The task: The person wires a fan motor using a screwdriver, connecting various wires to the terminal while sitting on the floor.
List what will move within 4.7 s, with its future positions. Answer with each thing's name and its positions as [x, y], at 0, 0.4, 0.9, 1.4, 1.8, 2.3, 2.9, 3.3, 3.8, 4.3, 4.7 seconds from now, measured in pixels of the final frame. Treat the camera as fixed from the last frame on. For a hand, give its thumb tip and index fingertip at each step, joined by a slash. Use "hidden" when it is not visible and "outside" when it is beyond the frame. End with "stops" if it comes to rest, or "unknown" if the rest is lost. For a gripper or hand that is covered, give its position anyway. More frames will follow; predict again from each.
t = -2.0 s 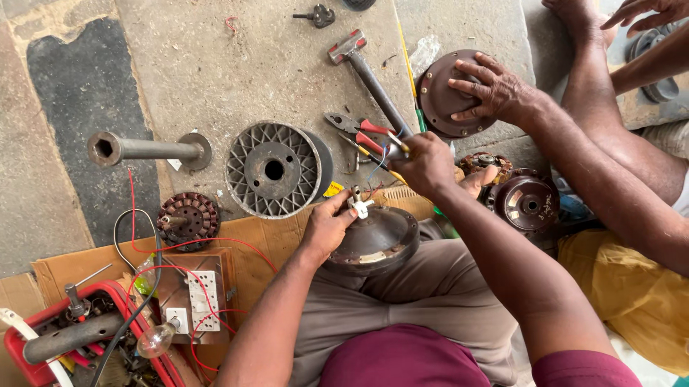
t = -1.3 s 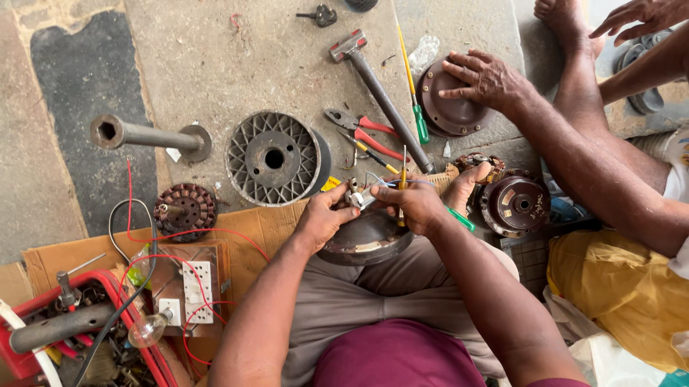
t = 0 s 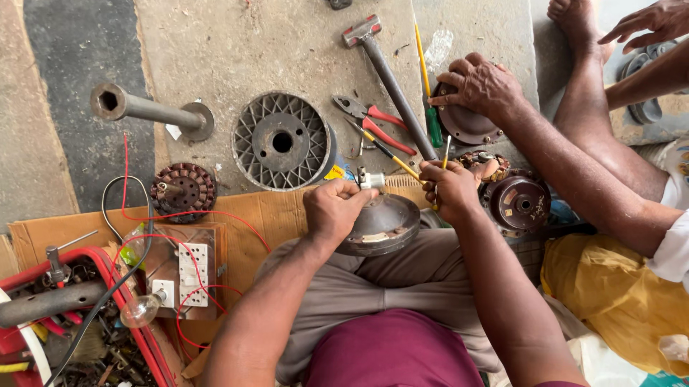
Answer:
dark brown fan motor with white terminal and wires: [376, 223] [375, 226] [370, 223] [365, 227] [357, 226] [361, 216] [363, 217] [364, 219] stops
small yellow tester screwdriver: [444, 168] [422, 170] [415, 175] [389, 168] [383, 164] [413, 167] [399, 191] stops
left hand: [370, 192]/[357, 193] [333, 180]/[330, 174] [352, 173]/[356, 166] [360, 177]/[362, 176] [359, 180]/[361, 186] [350, 171]/[357, 169] [353, 179]/[352, 166] [353, 182]/[353, 170] [355, 184]/[356, 178] [359, 185]/[357, 186] [358, 185]/[358, 186]
right hand: [421, 169]/[424, 168] [405, 174]/[405, 174] [404, 181]/[410, 173] [371, 174]/[373, 184] [373, 172]/[376, 180] [406, 169]/[404, 158] [407, 197]/[407, 188] [401, 196]/[402, 187] [404, 182]/[402, 191] [396, 182]/[405, 197] [397, 180]/[409, 197]

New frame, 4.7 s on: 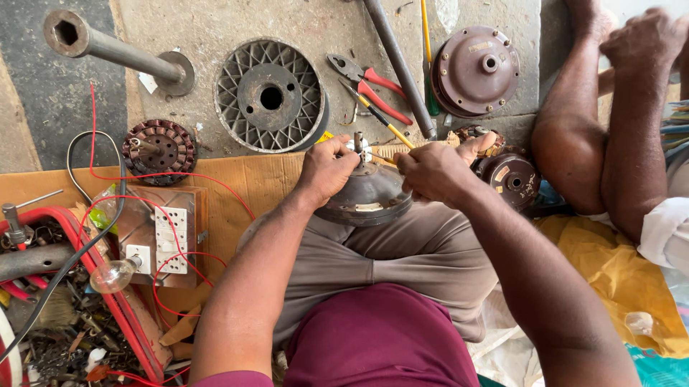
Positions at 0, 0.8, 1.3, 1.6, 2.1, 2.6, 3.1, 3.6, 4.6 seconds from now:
right hand: [397, 153]/[408, 171] [394, 155]/[402, 162] [389, 159]/[397, 149] [391, 159]/[404, 159] [390, 164]/[396, 148] [394, 150]/[404, 160] [396, 164]/[401, 152] [395, 159]/[403, 159] [396, 166]/[403, 167]

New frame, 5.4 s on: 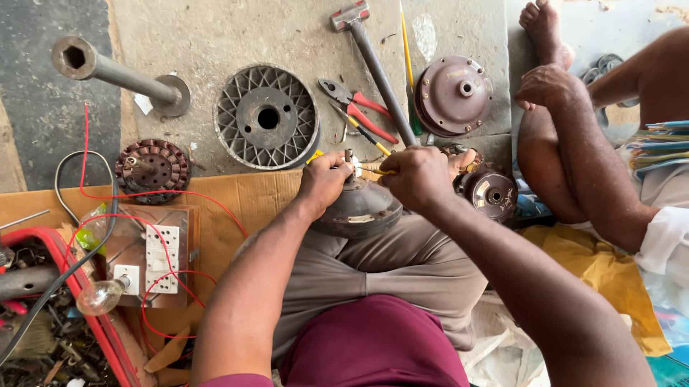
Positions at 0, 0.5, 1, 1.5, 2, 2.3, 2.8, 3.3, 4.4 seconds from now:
small yellow tester screwdriver: [385, 173] [383, 181] [378, 154] [369, 157] [370, 180] [368, 166] [354, 140] [374, 164] [369, 148]
left hand: [351, 166]/[352, 164] [351, 169]/[355, 167] [308, 175]/[314, 165] [321, 181]/[319, 164] [320, 163]/[324, 154] [337, 180]/[341, 168] [341, 185]/[345, 178] [346, 173]/[349, 170] [349, 160]/[347, 153]
right hand: [381, 183]/[384, 171] [383, 176]/[388, 171] [369, 168]/[378, 151] [350, 168]/[351, 162] [350, 191]/[348, 182] [349, 177]/[348, 174] [344, 154]/[350, 144] [352, 179]/[353, 166] [349, 149]/[350, 152]

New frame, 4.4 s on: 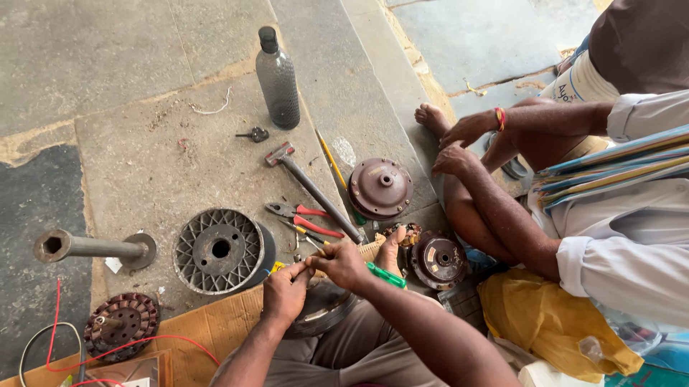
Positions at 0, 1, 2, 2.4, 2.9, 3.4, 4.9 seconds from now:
small yellow tester screwdriver: [325, 254] [334, 252] [342, 252] [343, 253] [344, 255] [342, 252] [343, 272]
left hand: [311, 268]/[309, 263] [314, 268]/[312, 262] [312, 266]/[315, 263] [314, 267]/[316, 263] [318, 269]/[317, 263] [315, 270]/[315, 262] [311, 281]/[306, 284]
right hand: [308, 259]/[310, 261] [323, 263]/[327, 259] [337, 253]/[333, 257] [329, 256]/[328, 261] [326, 259]/[329, 261] [325, 258]/[328, 261] [339, 274]/[345, 270]

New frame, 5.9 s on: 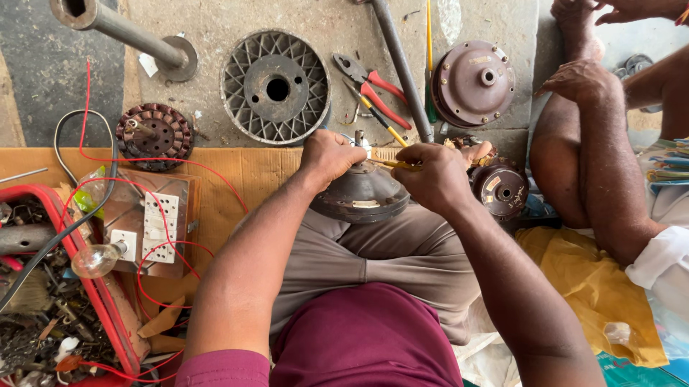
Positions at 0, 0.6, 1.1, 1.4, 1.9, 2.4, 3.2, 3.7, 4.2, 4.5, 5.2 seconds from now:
small yellow tester screwdriver: [396, 164] [394, 166] [397, 166] [396, 168] [393, 162] [394, 166] [414, 134] [347, 158] [390, 164] [393, 163] [401, 126]
left hand: [360, 154]/[349, 163] [363, 154]/[353, 160] [364, 149]/[354, 153] [365, 150]/[356, 153] [365, 150]/[358, 154] [365, 154]/[358, 155] [338, 144]/[340, 148] [334, 136]/[336, 137] [349, 153]/[354, 149] [360, 155]/[363, 147] [350, 136]/[352, 129]
right hand: [392, 168]/[401, 157] [391, 168]/[399, 160] [390, 173]/[401, 163] [390, 168]/[396, 164] [398, 158]/[400, 156] [392, 167]/[398, 161] [409, 148]/[413, 133] [337, 168]/[349, 169] [371, 171]/[378, 165] [368, 171]/[377, 168] [378, 113]/[379, 120]

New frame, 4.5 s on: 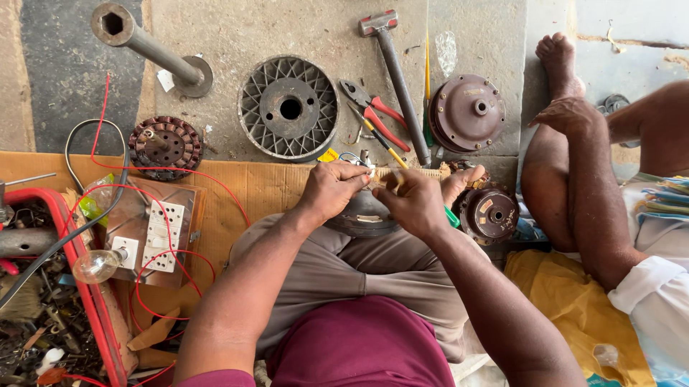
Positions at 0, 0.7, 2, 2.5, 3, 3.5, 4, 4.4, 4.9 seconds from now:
small yellow tester screwdriver: [397, 187] [405, 154] [403, 183] [400, 182] [400, 149] [393, 155] [391, 180] [385, 168] [386, 178]
left hand: [366, 178]/[369, 171] [357, 160]/[358, 154] [372, 177]/[369, 177] [374, 181]/[370, 177] [382, 173]/[379, 168] [372, 178]/[370, 179] [369, 176]/[374, 180] [365, 179]/[369, 177] [363, 177]/[368, 173]
right hand: [374, 193]/[381, 191] [385, 140]/[384, 147] [385, 188]/[388, 184] [388, 182]/[388, 174] [394, 170]/[394, 155] [384, 160]/[399, 147] [384, 187]/[377, 172] [373, 175]/[379, 174] [379, 189]/[380, 174]

